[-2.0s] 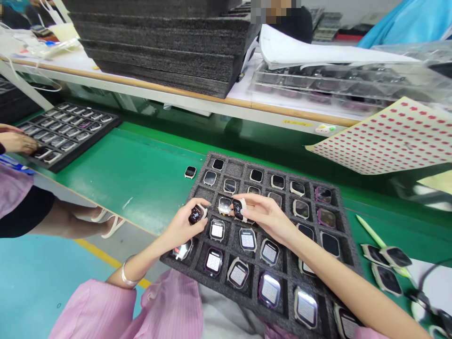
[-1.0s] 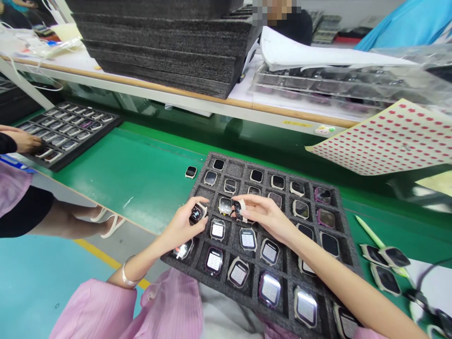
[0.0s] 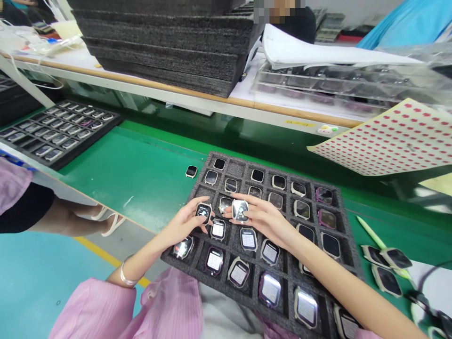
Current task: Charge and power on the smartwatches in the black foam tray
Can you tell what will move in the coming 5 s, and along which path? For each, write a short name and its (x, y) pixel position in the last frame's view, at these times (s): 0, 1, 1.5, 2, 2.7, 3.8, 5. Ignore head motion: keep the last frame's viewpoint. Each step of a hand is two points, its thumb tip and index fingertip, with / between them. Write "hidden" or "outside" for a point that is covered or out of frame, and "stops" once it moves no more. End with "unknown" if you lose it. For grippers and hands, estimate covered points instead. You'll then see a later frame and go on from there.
silver smartwatch: (240, 211) (234, 215) (206, 195) stops
silver smartwatch: (225, 204) (225, 204) (225, 204) (225, 204) (229, 206) (249, 197) (247, 204)
silver smartwatch: hidden hidden hidden (248, 213) (260, 215) (279, 211) (274, 211)
left hand: (207, 216)/(211, 198) (206, 221)/(212, 198) (205, 216)/(209, 202) (205, 223)/(207, 200) (231, 212)/(224, 208) (258, 205)/(256, 191) (250, 214)/(255, 199)
right hand: (243, 211)/(232, 194) (234, 230)/(227, 195) (205, 201)/(200, 184) (244, 206)/(247, 209) (257, 216)/(263, 214) (282, 214)/(271, 197) (280, 213)/(267, 199)

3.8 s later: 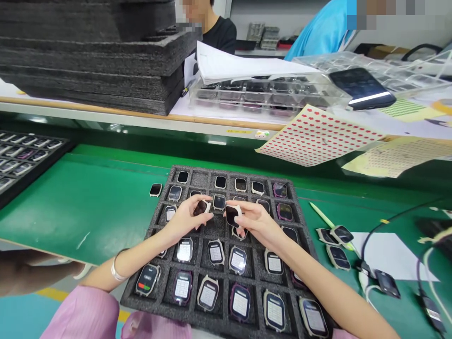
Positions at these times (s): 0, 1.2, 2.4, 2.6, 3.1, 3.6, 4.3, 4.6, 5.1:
silver smartwatch: (232, 216) (226, 218) (224, 223) (225, 222) (225, 222) (223, 219) (229, 216) (230, 217) (226, 216)
left hand: (214, 214)/(213, 199) (209, 224)/(213, 206) (207, 222)/(212, 206) (207, 220)/(211, 205) (206, 219)/(211, 204) (211, 221)/(209, 205) (206, 219)/(209, 204) (208, 220)/(210, 205) (209, 216)/(209, 203)
right hand: (233, 218)/(226, 202) (230, 219)/(220, 206) (227, 225)/(218, 210) (228, 223)/(219, 209) (228, 224)/(219, 210) (228, 218)/(219, 206) (232, 215)/(224, 198) (230, 215)/(224, 199) (224, 227)/(220, 200)

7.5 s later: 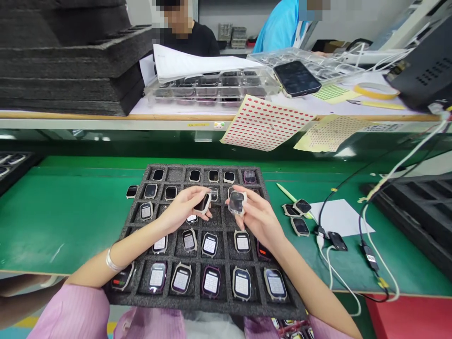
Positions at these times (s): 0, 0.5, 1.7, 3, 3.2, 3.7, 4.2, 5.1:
silver smartwatch: (237, 202) (225, 201) (223, 206) stops
left hand: (210, 191)/(213, 192) (208, 211)/(210, 192) (206, 212)/(212, 196) (207, 213)/(212, 196) (206, 211)/(211, 195) (203, 211)/(208, 195) (205, 207)/(209, 192) (207, 210)/(207, 193)
right hand: (242, 202)/(234, 186) (231, 199)/(219, 187) (226, 208)/(218, 195) (225, 210)/(217, 195) (226, 208)/(218, 194) (226, 210)/(218, 196) (228, 201)/(219, 187) (228, 202)/(220, 184)

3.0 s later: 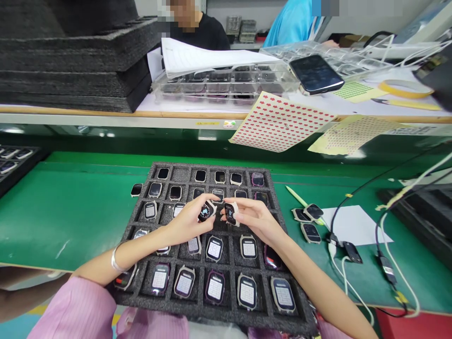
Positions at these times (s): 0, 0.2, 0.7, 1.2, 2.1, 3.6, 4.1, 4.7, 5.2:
silver smartwatch: (231, 213) (232, 213) (232, 214) (231, 207) (230, 210) (243, 224) (242, 213) (233, 212) (231, 213)
right hand: (234, 216)/(225, 199) (235, 214)/(226, 198) (235, 216)/(226, 200) (237, 207)/(227, 190) (237, 207)/(228, 188) (243, 233)/(228, 211) (243, 219)/(235, 202) (236, 212)/(229, 198) (234, 214)/(228, 201)

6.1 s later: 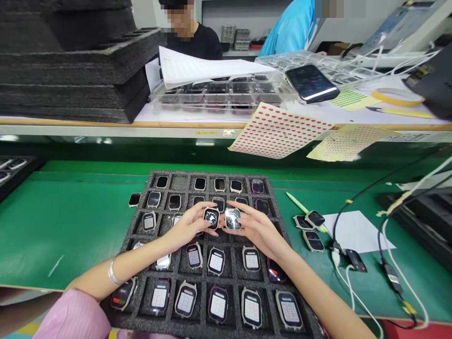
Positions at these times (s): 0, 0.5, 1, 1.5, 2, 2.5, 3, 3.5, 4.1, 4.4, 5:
silver smartwatch: (211, 218) (212, 221) (212, 220) (217, 228) (219, 227) (223, 215) (219, 216) (216, 218) stops
silver smartwatch: (232, 218) (234, 221) (238, 224) (252, 237) stops
silver smartwatch: hidden hidden hidden (265, 234) (275, 231) (252, 204) (248, 219) (250, 222) (251, 224) (248, 225) (247, 227)
left hand: (212, 221)/(218, 205) (214, 225)/(219, 210) (217, 223)/(219, 208) (225, 228)/(224, 217) (230, 242)/(229, 216) (235, 225)/(232, 205) (230, 225)/(229, 204) (226, 226)/(228, 210) (220, 226)/(226, 213) stops
right hand: (238, 217)/(228, 200) (235, 219)/(228, 202) (237, 237)/(231, 203) (272, 238)/(266, 231) (272, 231)/(267, 224) (260, 206)/(248, 189) (255, 220)/(243, 205) (259, 224)/(243, 206) (259, 227)/(243, 211) (256, 228)/(241, 210) (253, 230)/(240, 213)

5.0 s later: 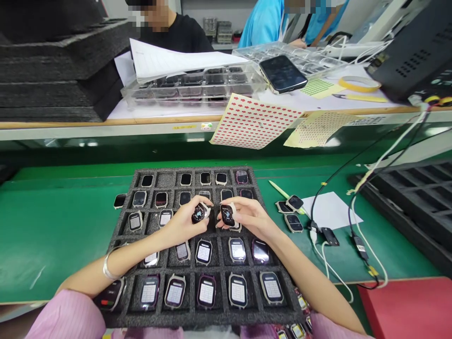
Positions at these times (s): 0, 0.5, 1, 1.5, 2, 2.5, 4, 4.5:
silver smartwatch: (228, 215) (226, 217) (227, 215) (228, 215) (230, 205) (233, 206) (252, 221) (252, 221)
purple smartwatch: (246, 195) (246, 195) (246, 195) (246, 195) hidden hidden (242, 195) (228, 190)
left hand: (206, 219)/(211, 206) (208, 221)/(213, 207) (206, 220)/(210, 208) (209, 221)/(212, 201) (206, 210)/(211, 195) (207, 212)/(213, 199) (217, 225)/(216, 204) (214, 214)/(212, 198)
right hand: (233, 216)/(222, 202) (232, 218)/(220, 204) (232, 217)/(221, 204) (233, 216)/(221, 200) (232, 207)/(225, 189) (232, 205)/(227, 191) (237, 194)/(240, 193) (234, 191)/(227, 177)

